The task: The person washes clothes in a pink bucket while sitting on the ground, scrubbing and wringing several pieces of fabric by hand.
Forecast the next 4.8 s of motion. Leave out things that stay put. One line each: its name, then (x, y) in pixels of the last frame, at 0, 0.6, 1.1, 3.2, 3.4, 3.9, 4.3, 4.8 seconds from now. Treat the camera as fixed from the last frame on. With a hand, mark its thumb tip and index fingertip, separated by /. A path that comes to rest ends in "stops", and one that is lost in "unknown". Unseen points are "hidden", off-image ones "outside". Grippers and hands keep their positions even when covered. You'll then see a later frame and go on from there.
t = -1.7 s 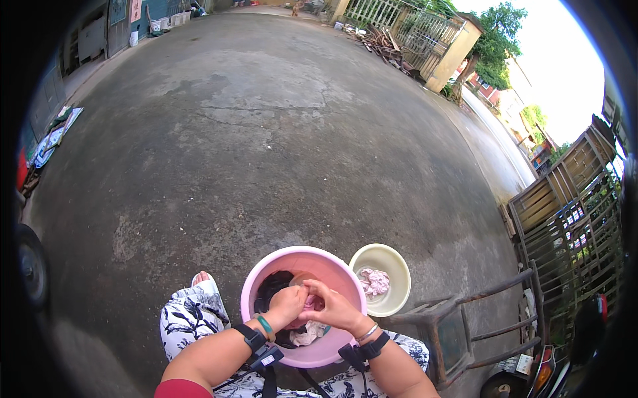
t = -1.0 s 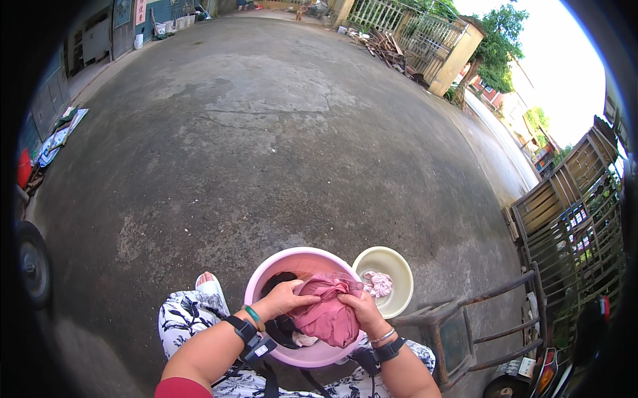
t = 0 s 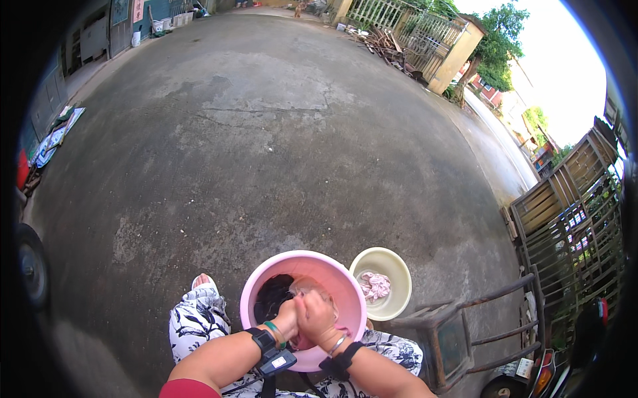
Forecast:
pink fabric garment: (304, 336) (305, 318) (302, 336) (305, 321) (298, 329) (302, 337) (304, 318) (321, 295)
left hand: (302, 292)/(310, 301) (294, 285)/(305, 291) (301, 293)/(308, 303) (290, 283)/(301, 289) (287, 279)/(297, 290) (299, 287)/(308, 297) (295, 274)/(301, 285) (309, 278)/(306, 279)
right hand: (299, 298)/(306, 302) (307, 291)/(312, 285) (294, 299)/(303, 303) (306, 288)/(306, 289) (294, 303)/(294, 302) (298, 298)/(302, 302) (298, 317)/(300, 291) (333, 290)/(334, 275)

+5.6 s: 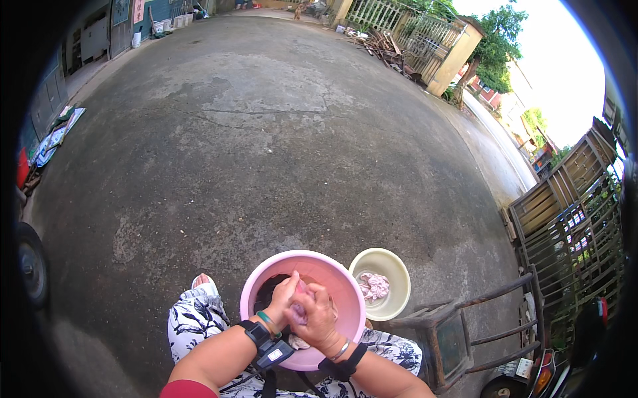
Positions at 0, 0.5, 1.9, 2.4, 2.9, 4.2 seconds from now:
pink fabric garment: (300, 303) (299, 331) (302, 334) (301, 316) (325, 312) (300, 314)
left hand: (294, 272)/(303, 283) (300, 290)/(308, 299) (295, 283)/(305, 294) (293, 277)/(301, 289) (320, 294)/(314, 283) (297, 285)/(305, 286)
right hand: (291, 310)/(295, 296) (292, 296)/(298, 299) (293, 294)/(298, 299) (300, 292)/(305, 283) (323, 293)/(315, 290) (299, 296)/(299, 287)

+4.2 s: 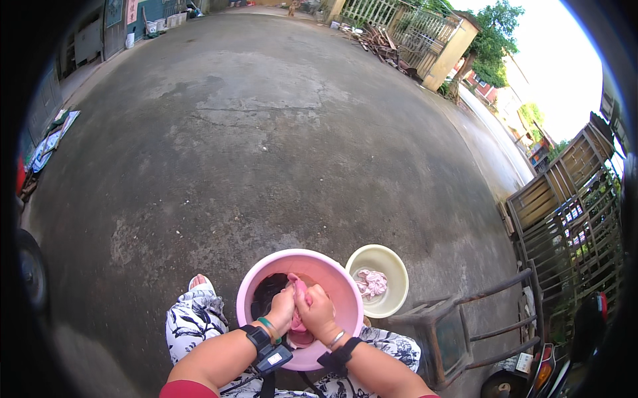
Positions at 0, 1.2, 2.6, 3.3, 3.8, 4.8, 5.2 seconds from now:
pink fabric garment: (299, 313) (299, 335) (306, 322) (315, 307) (306, 330) (299, 313) (298, 302)
left hand: (296, 285)/(304, 285) (296, 287)/(303, 298) (318, 290)/(309, 293) (314, 280)/(311, 286) (301, 281)/(310, 293) (300, 272)/(307, 289) (286, 262)/(290, 281)
right hand: (297, 296)/(298, 287) (289, 303)/(299, 309) (303, 316)/(309, 305) (335, 282)/(334, 278) (299, 288)/(302, 293) (311, 303)/(310, 291) (333, 304)/(329, 297)

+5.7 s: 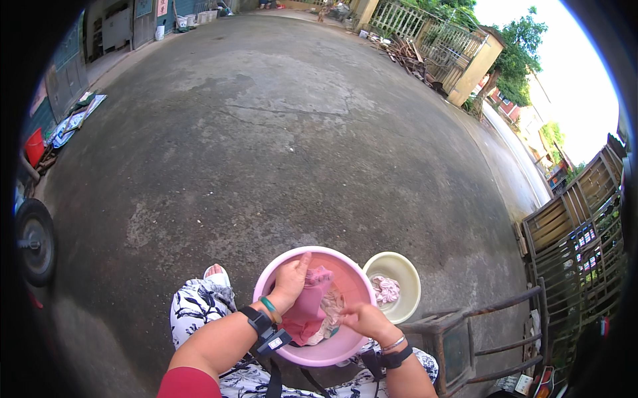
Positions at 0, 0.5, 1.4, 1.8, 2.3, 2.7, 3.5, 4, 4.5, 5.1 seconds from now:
pink fabric garment: (308, 307) (319, 315) (314, 312) (313, 314) (318, 322) (318, 319) (340, 302) (329, 289) (320, 292) (326, 300)
left hand: (305, 254)/(310, 272) (333, 278)/(328, 289) (328, 277)/(324, 276) (329, 282)/(327, 282) (338, 297)/(339, 295) (342, 300)/(343, 296) (321, 301)/(327, 292) (320, 301)/(315, 281) (316, 318)/(313, 308) (317, 312)/(315, 297)
right hand: (342, 321)/(342, 313) (339, 298)/(335, 295) (322, 308)/(323, 300) (329, 310)/(327, 305) (336, 315)/(335, 309) (345, 299)/(351, 295) (362, 302)/(360, 292) (346, 282)/(338, 270) (313, 304)/(314, 289) (333, 293)/(329, 289)

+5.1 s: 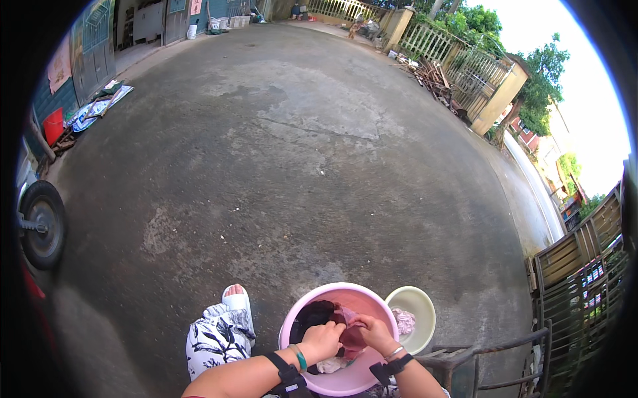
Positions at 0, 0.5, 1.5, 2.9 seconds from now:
pink fabric garment: (350, 333) (366, 344) (359, 346) (367, 339)
left hand: (341, 345)/(340, 331) (360, 337)/(362, 318) (353, 332)/(355, 318) (350, 319)/(346, 317)
right hand: (356, 326)/(352, 322) (375, 344)/(369, 332) (367, 342)/(366, 329) (385, 330)/(385, 321)

